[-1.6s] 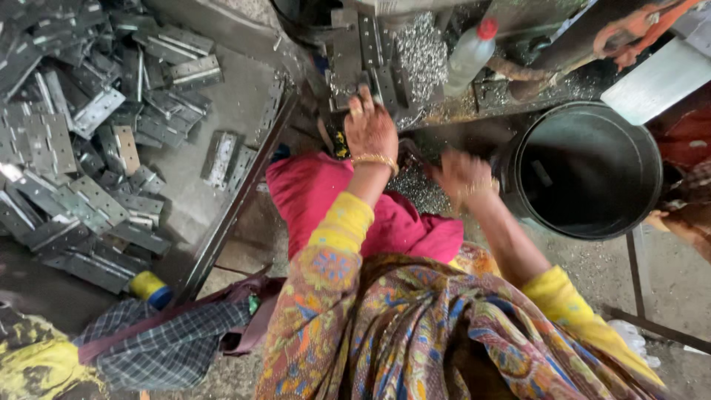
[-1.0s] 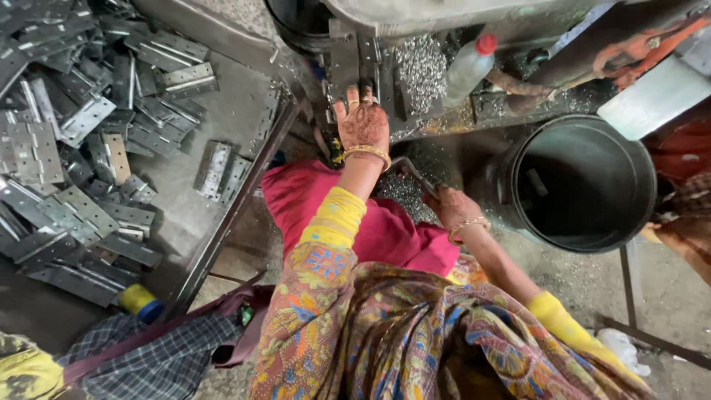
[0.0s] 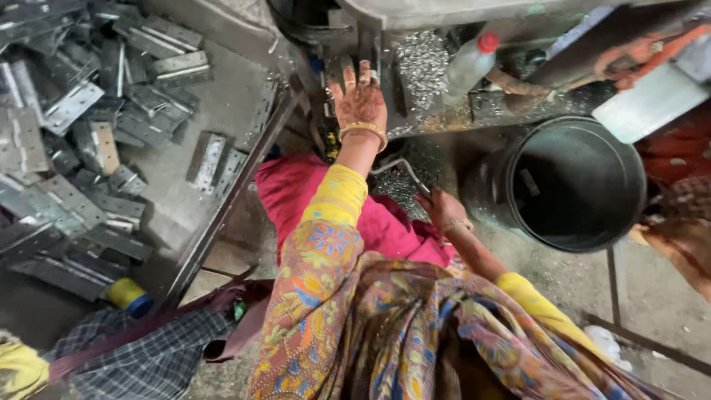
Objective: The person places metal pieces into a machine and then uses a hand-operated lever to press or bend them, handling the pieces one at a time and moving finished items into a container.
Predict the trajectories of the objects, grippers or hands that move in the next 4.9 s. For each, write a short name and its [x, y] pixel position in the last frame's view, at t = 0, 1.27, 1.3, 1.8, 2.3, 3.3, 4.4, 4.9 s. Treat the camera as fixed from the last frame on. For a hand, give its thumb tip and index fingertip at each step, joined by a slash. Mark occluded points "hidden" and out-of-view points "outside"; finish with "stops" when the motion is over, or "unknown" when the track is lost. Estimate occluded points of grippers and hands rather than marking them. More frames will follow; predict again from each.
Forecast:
bent metal press lever: [413, 176] [412, 169] [412, 172] [412, 179] [408, 180] [410, 182] [422, 136] [422, 136]
steel butt hinge: [364, 53] [372, 95] [372, 99] [367, 80] [361, 62] [362, 62] [374, 52] [374, 52]
steel butt hinge: [267, 104] [267, 104] [267, 104] [267, 104] [267, 104] [267, 104] [343, 143] [380, 124]
left hand: [373, 89]/[371, 75] [377, 125]/[372, 111] [376, 131]/[372, 117] [374, 113]/[370, 111] [368, 98]/[366, 90] [361, 96]/[355, 78] [340, 148]/[340, 135] [362, 127]/[363, 116]
right hand: [417, 200]/[432, 198] [419, 190]/[434, 184] [420, 190]/[435, 183] [420, 199]/[437, 202] [416, 197]/[434, 204] [412, 205]/[425, 208] [357, 158]/[350, 149] [399, 132]/[392, 130]

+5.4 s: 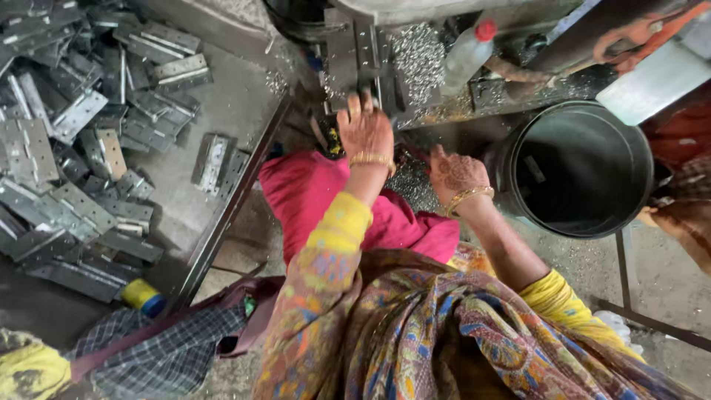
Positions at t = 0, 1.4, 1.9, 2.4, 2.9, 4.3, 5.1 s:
bent metal press lever: [416, 152] [416, 169] [421, 174] [419, 169] stops
steel butt hinge: [375, 91] [371, 54] [372, 58] [375, 63] [374, 73] [365, 50] [375, 51]
left hand: [377, 115]/[371, 104] [374, 91]/[372, 70] [383, 90]/[375, 72] [399, 90]/[396, 87] [383, 105]/[377, 100] [371, 101]/[366, 93] [209, 152]/[211, 151]
right hand: [434, 166]/[441, 151] [419, 191]/[433, 190] [425, 199]/[442, 198] [423, 191]/[438, 171] [424, 191]/[438, 184] [427, 195]/[442, 196] [428, 191]/[446, 191]

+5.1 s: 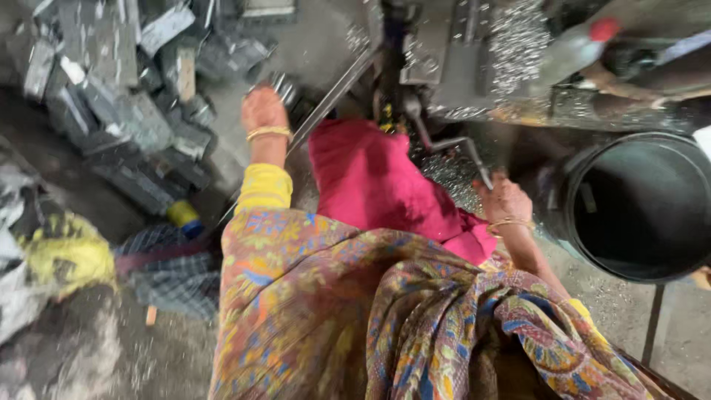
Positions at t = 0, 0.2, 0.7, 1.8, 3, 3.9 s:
steel butt hinge: [281, 91] [317, 52] [464, 68] [472, 19] [483, 19] [466, 51]
left hand: [266, 87]/[267, 87] [309, 72]/[303, 61] [456, 97]/[450, 84] [453, 53]/[452, 36] [478, 79]/[484, 65] [456, 89]/[450, 79]
right hand: [474, 181]/[491, 185] [471, 183]/[487, 186] [489, 172]/[506, 169] [467, 186]/[482, 191] [476, 171]/[491, 175] [479, 175]/[496, 178]

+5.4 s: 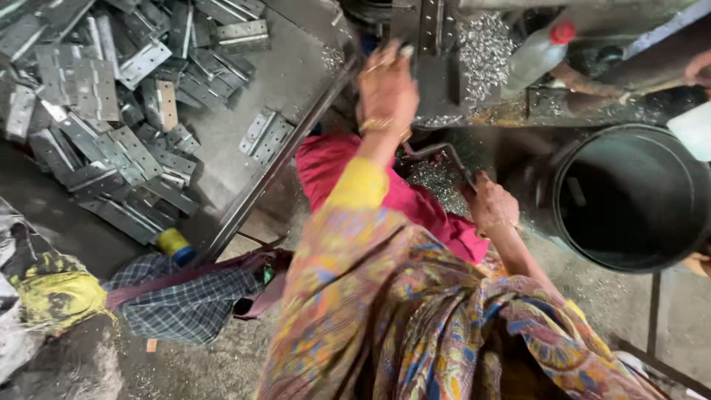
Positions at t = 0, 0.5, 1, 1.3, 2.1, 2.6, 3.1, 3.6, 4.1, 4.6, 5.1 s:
steel butt hinge: [265, 136] [260, 129] [363, 83] [434, 80] [428, 49] [425, 49] [431, 74] [430, 48] [428, 70] [429, 65] [421, 54]
left hand: [404, 74]/[402, 47] [265, 146]/[240, 120] [353, 97]/[357, 77] [435, 113]/[428, 96] [422, 89]/[420, 75] [419, 87]/[418, 73] [441, 106]/[418, 84] [443, 88]/[438, 83] [429, 102]/[422, 92] [427, 106]/[421, 97] [418, 92]/[414, 87]
right hand: [458, 189]/[476, 189] [455, 189]/[473, 193] [454, 191]/[468, 190] [466, 197]/[484, 188] [455, 194]/[472, 195] [459, 201]/[475, 204] [458, 194]/[476, 186] [458, 188]/[476, 182] [454, 192]/[472, 194] stops

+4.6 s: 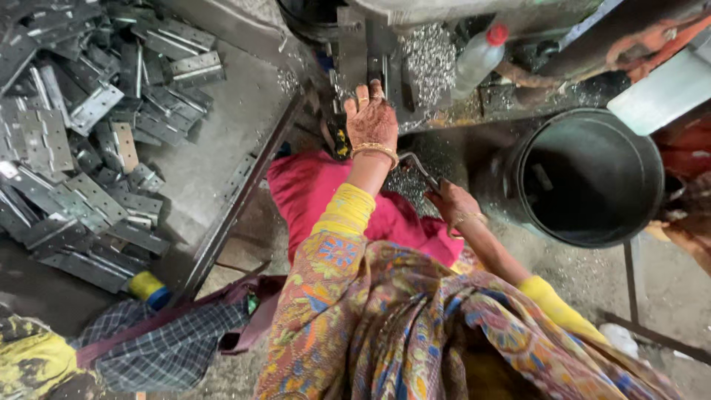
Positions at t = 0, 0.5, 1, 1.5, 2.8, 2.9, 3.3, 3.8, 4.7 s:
bent metal press lever: [419, 168] [417, 169] [414, 174] [420, 166] [465, 155] [465, 155] [423, 158] [425, 163] [423, 169]
steel butt hinge: [383, 73] [375, 63] [371, 54] [386, 47] [386, 47] [386, 47] hidden hidden hidden
steel butt hinge: [239, 178] [239, 178] [239, 178] [244, 151] [400, 92] [395, 101] [384, 77] [387, 60] [384, 51]
left hand: [387, 112]/[381, 104] [378, 100]/[374, 95] [382, 90]/[378, 80] [258, 155]/[236, 139] [373, 117]/[370, 102] [368, 104]/[361, 88] [386, 118]/[383, 111] [386, 101]/[382, 90] [382, 84]/[379, 69]
right hand: [424, 193]/[442, 193] [428, 192]/[444, 188] [421, 196]/[437, 196] [428, 193]/[443, 186] [400, 128]/[391, 114] [399, 119]/[405, 101] [440, 179]/[450, 169] [432, 184]/[449, 185] [426, 196]/[442, 194]

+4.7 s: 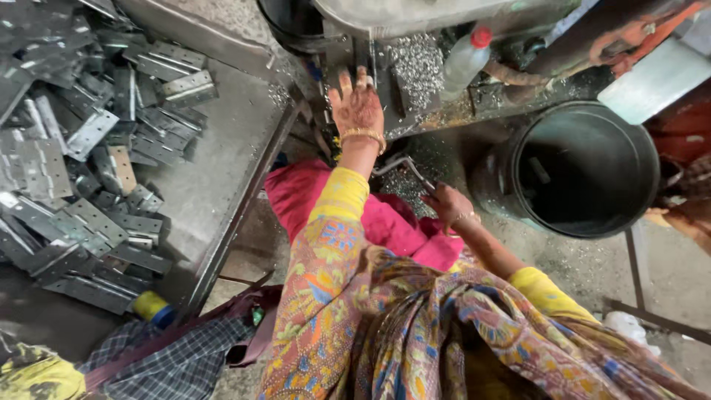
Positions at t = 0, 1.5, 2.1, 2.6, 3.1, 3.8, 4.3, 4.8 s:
bent metal press lever: [413, 170] [407, 167] [411, 168] [409, 171] [408, 168] [399, 116] [390, 128] [448, 173]
steel butt hinge: [364, 58] [363, 75] [364, 63] [358, 57] hidden hidden hidden hidden
steel butt hinge: hidden hidden hidden hidden hidden hidden [228, 94] [323, 162]
left hand: [368, 89]/[364, 74] [372, 105]/[366, 99] [368, 105]/[364, 98] [366, 89]/[362, 82] [352, 89]/[340, 67] [207, 74]/[198, 66] [215, 99]/[220, 92] [309, 171]/[303, 155]
right hand: [419, 196]/[434, 194] [421, 194]/[432, 191] [425, 192]/[441, 188] [422, 195]/[437, 195] [434, 178]/[443, 159] [447, 127]/[458, 135] [430, 136]/[442, 137] [359, 193]/[356, 151]

